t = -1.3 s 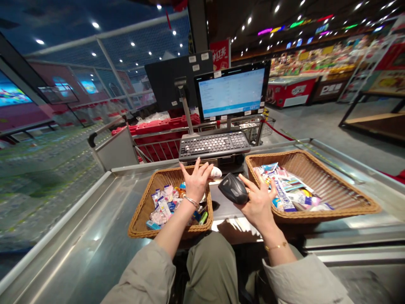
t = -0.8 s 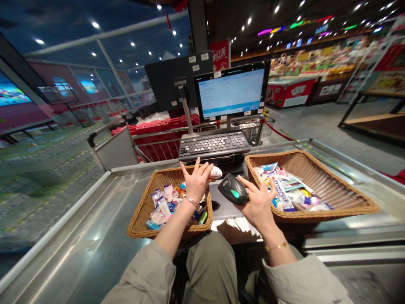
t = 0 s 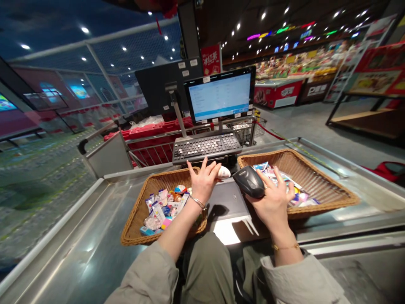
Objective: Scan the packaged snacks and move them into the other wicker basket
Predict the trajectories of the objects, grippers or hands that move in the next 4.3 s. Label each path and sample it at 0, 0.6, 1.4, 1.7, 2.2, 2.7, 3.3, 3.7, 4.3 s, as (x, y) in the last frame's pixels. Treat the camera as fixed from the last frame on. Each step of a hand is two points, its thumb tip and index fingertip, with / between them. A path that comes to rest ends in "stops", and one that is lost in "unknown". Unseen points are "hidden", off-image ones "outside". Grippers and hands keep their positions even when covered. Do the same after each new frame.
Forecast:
black handheld barcode scanner: (249, 182) (300, 178) (322, 181) (309, 179) (270, 176) (244, 179) (239, 181) stops
white egg-shaped candy: (223, 172) (254, 175) hidden hidden (314, 199) stops
left hand: (219, 176)/(221, 165) (250, 177)/(255, 167) (271, 175)/(274, 161) (249, 179)/(252, 165) (197, 190)/(198, 177) (190, 207)/(187, 196) (196, 227)/(190, 214) (192, 216)/(191, 203) (178, 226)/(181, 210)
right hand: (249, 188)/(252, 179) (288, 182)/(303, 176) (305, 185)/(321, 183) (296, 184)/(308, 182) (261, 183)/(274, 174) (239, 187)/(246, 177) (235, 189)/(241, 182) stops

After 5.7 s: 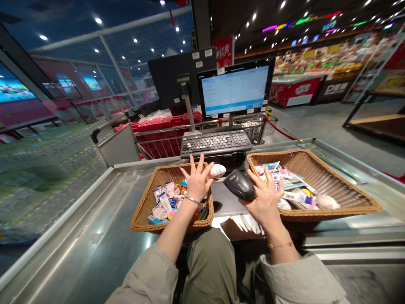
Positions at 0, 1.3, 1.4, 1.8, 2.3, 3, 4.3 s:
black handheld barcode scanner: (240, 185) (240, 186) (242, 184) (255, 181) (283, 177) (325, 182) (285, 176)
white and orange egg-shaped candy: (217, 171) (219, 169) (219, 169) (226, 168) (242, 168) (267, 174) (322, 188)
left hand: (212, 179)/(213, 164) (213, 176)/(215, 161) (214, 176)/(216, 161) (220, 175)/(223, 160) (237, 175)/(240, 158) (265, 179)/(271, 165) (243, 186)/(239, 168)
right hand: (241, 193)/(243, 188) (243, 192)/(243, 188) (245, 192)/(244, 187) (254, 188)/(257, 176) (275, 184)/(291, 169) (310, 186)/(334, 178) (275, 181)/(290, 171)

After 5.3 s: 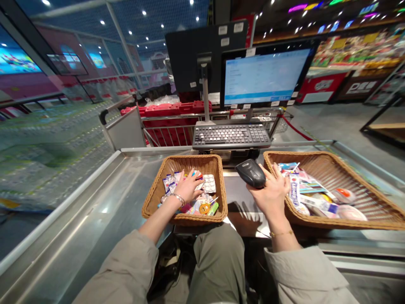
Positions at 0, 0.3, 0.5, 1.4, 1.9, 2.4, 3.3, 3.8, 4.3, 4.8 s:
black handheld barcode scanner: (251, 173) (250, 174) (251, 175) (251, 176) (252, 176) (253, 177) (252, 180) (252, 180) (259, 179) (300, 179)
orange and yellow lollipop: (204, 208) (204, 208) (204, 208) (198, 193) (197, 193) (214, 168) (233, 166) (234, 166) (238, 165) (259, 167)
left hand: (202, 191)/(204, 181) (208, 201)/(210, 194) (215, 201)/(212, 196) (196, 184)/(196, 186) (188, 185)/(190, 189) (201, 171)/(201, 175) (220, 170)/(219, 172) (222, 168)/(221, 170) (226, 168)/(223, 170) (246, 169)/(242, 171)
right hand: (249, 182)/(252, 174) (248, 183)/(251, 175) (249, 183)/(252, 175) (250, 184)/(253, 174) (250, 185)/(253, 177) (254, 187)/(254, 181) (254, 188)/(255, 185) (254, 187)/(255, 184) (262, 187)/(263, 182) (292, 185)/(308, 173)

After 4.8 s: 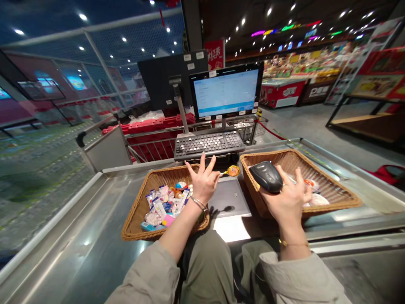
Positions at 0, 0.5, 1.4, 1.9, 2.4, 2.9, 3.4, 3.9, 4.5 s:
black handheld barcode scanner: (266, 177) (303, 179) (301, 179) (266, 177) (240, 180) (236, 183) stops
orange and yellow lollipop: (233, 171) (260, 178) (289, 191) (307, 200) stops
left hand: (221, 174)/(219, 176) (249, 176)/(246, 178) (265, 187)/(260, 166) (223, 188)/(217, 168) (182, 190)/(190, 181) (183, 198)/(189, 201) (182, 197)/(184, 199) (180, 200)/(183, 196) (174, 192)/(177, 191)
right hand: (260, 183)/(272, 171) (290, 182)/(313, 174) (289, 184)/(308, 176) (259, 183)/(272, 171) (237, 188)/(244, 174) (233, 190)/(238, 179) (233, 190)/(237, 182) stops

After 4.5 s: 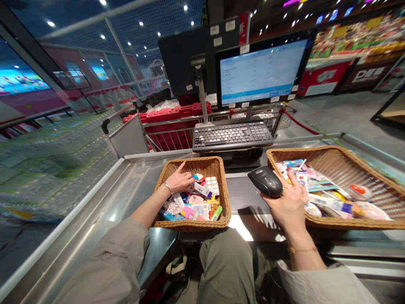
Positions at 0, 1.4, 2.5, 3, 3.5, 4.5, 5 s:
black handheld barcode scanner: (266, 182) (266, 182) (268, 183) (313, 182) (330, 184) (366, 188) (320, 181)
long white snack packet with purple end: (202, 190) (245, 164) (250, 163) (270, 162) (305, 170) hidden hidden
left hand: (191, 183)/(194, 182) (230, 171)/(231, 165) (233, 169)/(233, 163) (249, 168)/(249, 161) (278, 171)/(281, 165) (290, 178)/(292, 159) (237, 178)/(237, 162)
right hand: (262, 189)/(266, 181) (266, 191)/(268, 185) (268, 191)/(269, 185) (305, 188)/(319, 175) unknown

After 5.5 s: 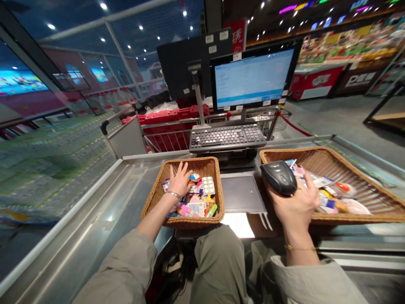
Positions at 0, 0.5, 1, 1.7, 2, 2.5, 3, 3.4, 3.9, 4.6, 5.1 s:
black handheld barcode scanner: (279, 178) (275, 178) (272, 178) (270, 179) (263, 179) (252, 182) (249, 184) (248, 185) (250, 184) (296, 180) hidden
long white snack packet with purple end: hidden hidden (199, 189) (204, 183) (200, 172) (213, 163) (227, 163) (227, 163) (229, 162) (250, 162) (273, 164)
left hand: (192, 183)/(193, 172) (188, 196)/(190, 188) (197, 193)/(197, 190) (197, 188)/(196, 184) (191, 176)/(193, 172) (203, 168)/(205, 163) (215, 168)/(218, 163) (215, 168)/(218, 163) (217, 167)/(219, 162) (238, 166)/(239, 161) (259, 167)/(259, 162)
right hand: (268, 183)/(285, 174) (265, 183)/(279, 175) (264, 184)/(277, 174) (263, 185)/(274, 176) (258, 186)/(266, 176) (252, 189)/(255, 181) (250, 192)/(251, 186) (249, 192)/(250, 187) (251, 192)/(252, 186) (288, 186)/(304, 172) unknown

